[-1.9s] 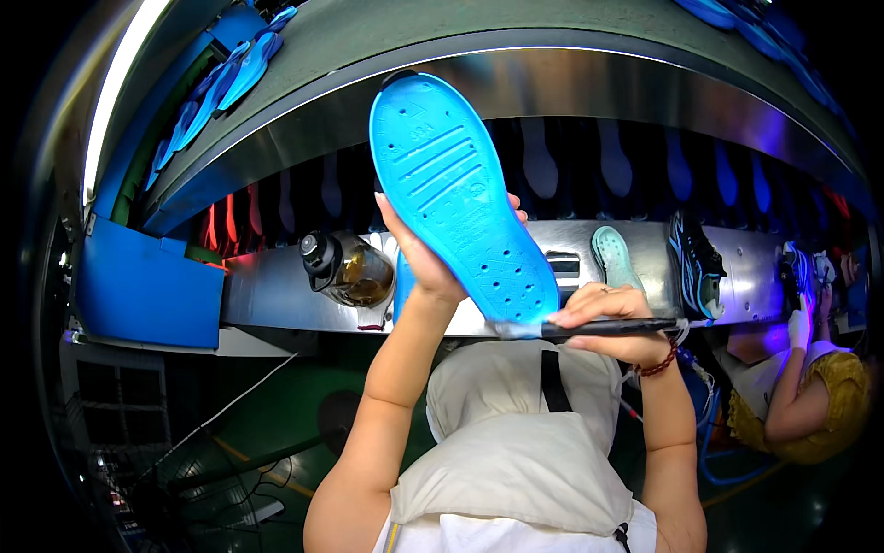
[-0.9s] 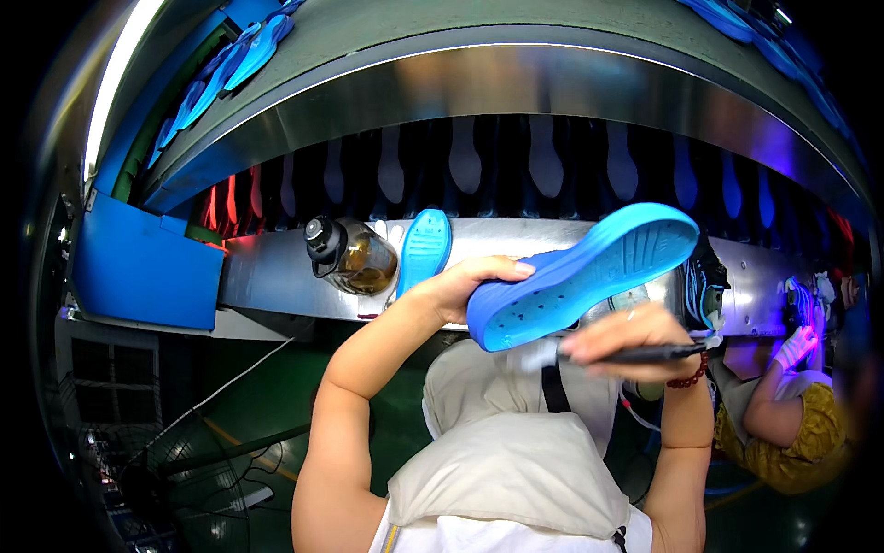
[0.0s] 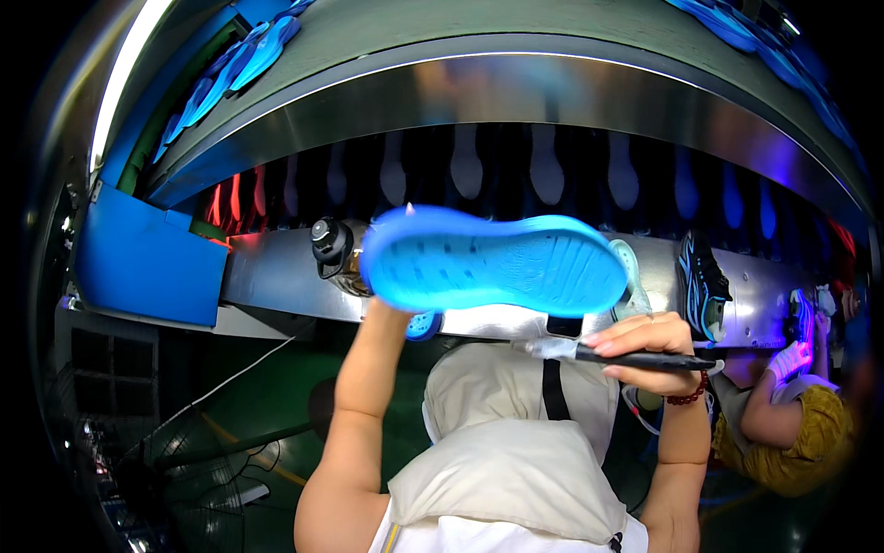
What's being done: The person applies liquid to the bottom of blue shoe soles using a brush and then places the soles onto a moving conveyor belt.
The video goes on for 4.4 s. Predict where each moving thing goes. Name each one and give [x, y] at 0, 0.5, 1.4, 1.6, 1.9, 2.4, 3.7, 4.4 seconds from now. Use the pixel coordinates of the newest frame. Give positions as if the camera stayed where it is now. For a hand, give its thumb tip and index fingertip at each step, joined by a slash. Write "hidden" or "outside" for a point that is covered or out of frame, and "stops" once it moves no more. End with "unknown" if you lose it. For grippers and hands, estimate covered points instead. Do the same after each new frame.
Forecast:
black-handled glue brush: [615, 357] [555, 387] [593, 305] [571, 320] [565, 354] [580, 372] [639, 264] [642, 275]
blue shoe sole: [493, 265] [489, 269] [474, 200] [520, 184] [529, 184] [556, 184] [563, 269] [419, 76]
left hand: [408, 227]/[460, 225] [417, 230]/[501, 221] [405, 197]/[488, 173] [448, 259]/[525, 212] [459, 237]/[515, 213] [471, 212]/[524, 201] [510, 249]/[548, 258] [317, 132]/[391, 91]
right hand: [605, 372]/[600, 350] [550, 381]/[547, 372] [596, 320]/[592, 296] [575, 334]/[573, 312] [559, 358]/[555, 336] [558, 375]/[550, 359] [634, 263]/[625, 258] [658, 268]/[639, 267]

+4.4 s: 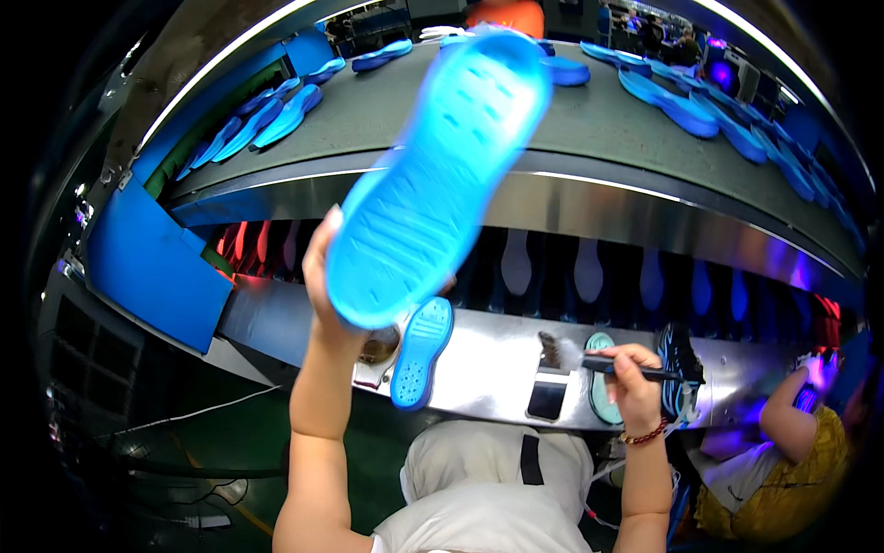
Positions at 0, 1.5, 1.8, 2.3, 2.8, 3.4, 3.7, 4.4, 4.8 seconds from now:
black-handled glue brush: [605, 364] [615, 356] [594, 340] [592, 329] [587, 345] [662, 341] [593, 351] [554, 422] [571, 405]
blue shoe sole: [435, 187] hidden hidden hidden hidden [335, 116] stops
blue shoe sole: [559, 71] [559, 64] [548, 71] [574, 76] [575, 173] [536, 376] [542, 370] [507, 357] [533, 369]
left hand: [344, 214]/[409, 190] [525, 90]/[539, 66] [515, 79]/[530, 55] [528, 69]/[516, 58] [418, 133]/[433, 122] [503, 365]/[548, 375] [488, 329]/[562, 343] [459, 326]/[522, 332] [483, 326]/[547, 332]
right hand: [620, 357]/[603, 357] [609, 343]/[594, 343] [596, 329]/[582, 331] [594, 317]/[582, 321] [593, 333]/[579, 335] [663, 348]/[664, 331] [593, 351]/[589, 337] [541, 427]/[538, 416] [554, 413]/[550, 394]

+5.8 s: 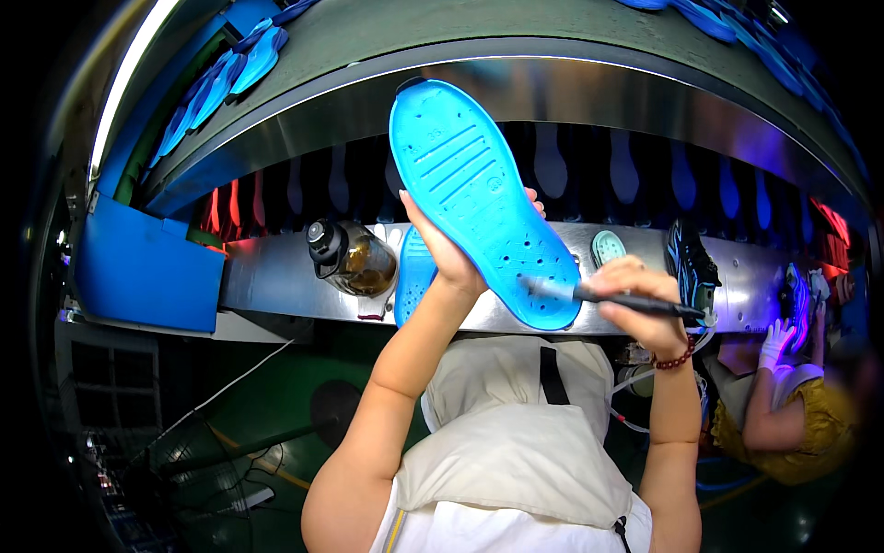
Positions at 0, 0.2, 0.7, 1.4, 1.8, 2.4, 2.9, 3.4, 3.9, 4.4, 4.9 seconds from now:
black-handled glue brush: [608, 297] [606, 328] [597, 341] [615, 340] [603, 325] [575, 298] [574, 367] [587, 327] [587, 294] [592, 297] [591, 357]
blue shoe sole: [478, 203] [477, 198] [556, 192] [552, 284] [528, 284] [531, 275] [499, 251] [478, 226] [510, 172] [543, 162] [574, 282]
left hand: [398, 196]/[503, 164] [393, 191]/[503, 159] [478, 225]/[537, 213] [515, 261]/[538, 278] [456, 260]/[502, 260] [474, 228]/[545, 227] [432, 214]/[510, 198] [404, 190]/[478, 168] [454, 234]/[528, 197] [454, 186]/[526, 170] [545, 246]/[565, 267]
right hand: [596, 310]/[594, 293] [600, 342]/[589, 323] [583, 359]/[570, 338] [601, 351]/[591, 338] [597, 341]/[588, 325] [570, 303]/[566, 290] [559, 378]/[547, 361] [575, 343]/[568, 325] [604, 299]/[594, 282] [585, 307]/[582, 287] [579, 367]/[567, 357]

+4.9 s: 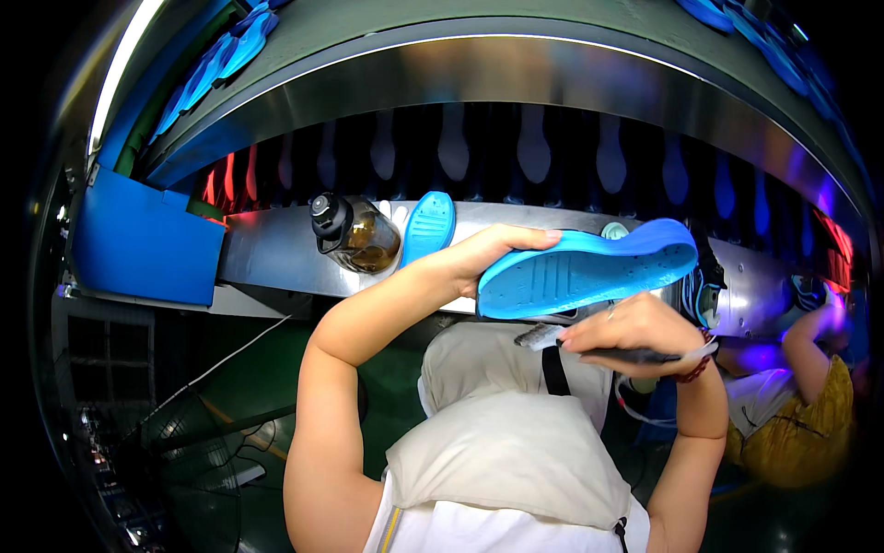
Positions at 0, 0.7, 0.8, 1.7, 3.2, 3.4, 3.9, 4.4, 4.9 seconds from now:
black-handled glue brush: [599, 347] [613, 289] [607, 259] [619, 263] [673, 257] [631, 247] [581, 243] [610, 251] [618, 261]
blue shoe sole: [587, 270] [570, 247] [570, 236] outside [320, 9] stops
blue shoe sole: outside outside outside outside [521, 237] [564, 255] [563, 257] [570, 260] [550, 220]
left hand: [562, 230]/[578, 254] [529, 219]/[558, 234] [520, 214]/[553, 221] [266, 60]/[310, 19] [476, 230]/[544, 231] [506, 222]/[584, 239] [513, 226]/[569, 228] [508, 225]/[583, 230] [478, 199]/[564, 197]
right hand: [586, 357]/[576, 346] [613, 301]/[600, 285] [598, 262]/[589, 257] [630, 262]/[617, 255] [675, 264]/[676, 244] [632, 249]/[629, 235] [570, 243]/[571, 229] [593, 255]/[589, 242] [607, 270]/[604, 253]

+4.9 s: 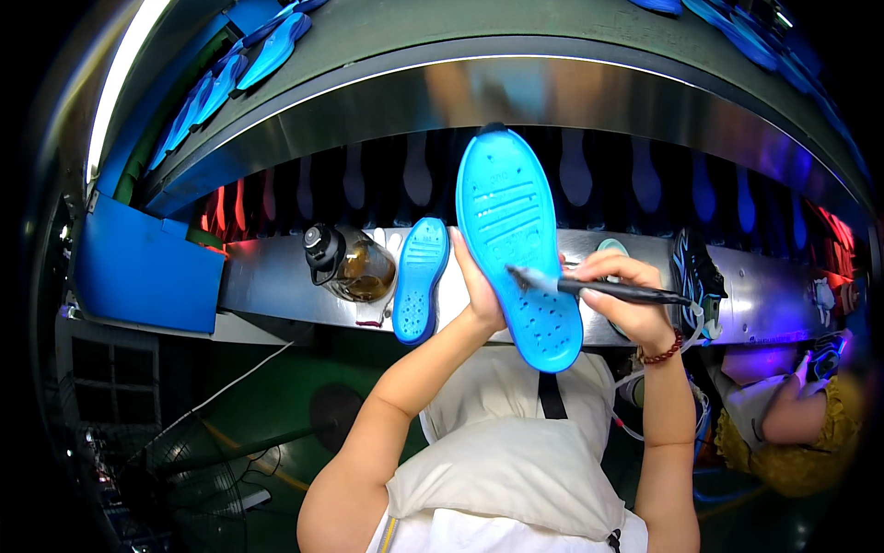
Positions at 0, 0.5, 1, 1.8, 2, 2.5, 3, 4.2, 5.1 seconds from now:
black-handled glue brush: [594, 288] [598, 346] [592, 287] [601, 354] [611, 323] [621, 361] [565, 368] [596, 304] [590, 304]
blue shoe sole: [517, 249] [475, 202] [500, 162] [567, 299] [555, 289] [518, 285] [511, 275] [487, 194] [543, 167]
left hand: [446, 231]/[538, 220] [394, 200]/[501, 170] [443, 211]/[521, 181] [542, 278]/[556, 287] [521, 257]/[539, 273] [433, 234]/[482, 236] [452, 232]/[527, 228] [413, 169]/[493, 153] [462, 202]/[514, 184]
right hand: [583, 297]/[578, 279] [581, 358]/[574, 339] [603, 296]/[591, 274] [592, 368]/[578, 356] [604, 336]/[593, 321] [606, 373]/[599, 353] [555, 366]/[549, 358] [600, 314]/[592, 293] [579, 325]/[572, 304]

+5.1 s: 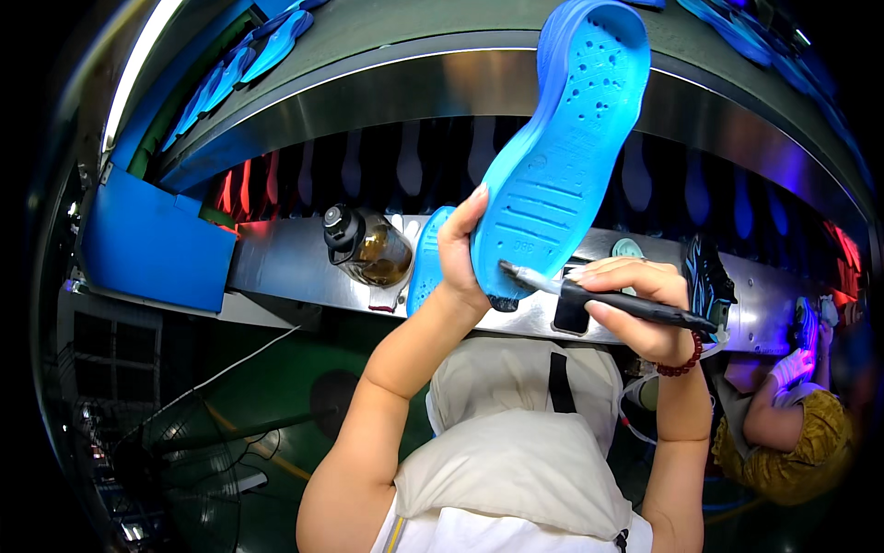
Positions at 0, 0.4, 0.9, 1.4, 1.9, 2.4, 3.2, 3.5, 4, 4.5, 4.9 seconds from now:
black-handled glue brush: [604, 297] [603, 342] [629, 320] [626, 300] [583, 238] [580, 234] [599, 234] [614, 205] [549, 268] [644, 220] [579, 290]
blue shoe sole: [564, 155] [599, 270] [566, 284] [548, 254] [559, 249] [559, 246] [546, 245] [537, 237] [526, 233] stops
left hand: [479, 186]/[532, 172] [569, 235]/[586, 249] [554, 254]/[559, 268] [517, 233]/[528, 244] [544, 243]/[558, 244] [538, 243]/[551, 236] [517, 245]/[529, 237] [502, 226]/[532, 234] [499, 230]/[523, 231] [474, 234]/[511, 236] [473, 238]/[512, 236]
right hand: [591, 318]/[585, 295] [593, 354]/[578, 339] [622, 329]/[611, 317] [613, 311]/[603, 296] [569, 223]/[570, 245] [567, 217]/[567, 239] [602, 207]/[595, 226] [601, 198]/[599, 196] [537, 277]/[543, 255] [669, 205]/[642, 208] [581, 279]/[562, 283]

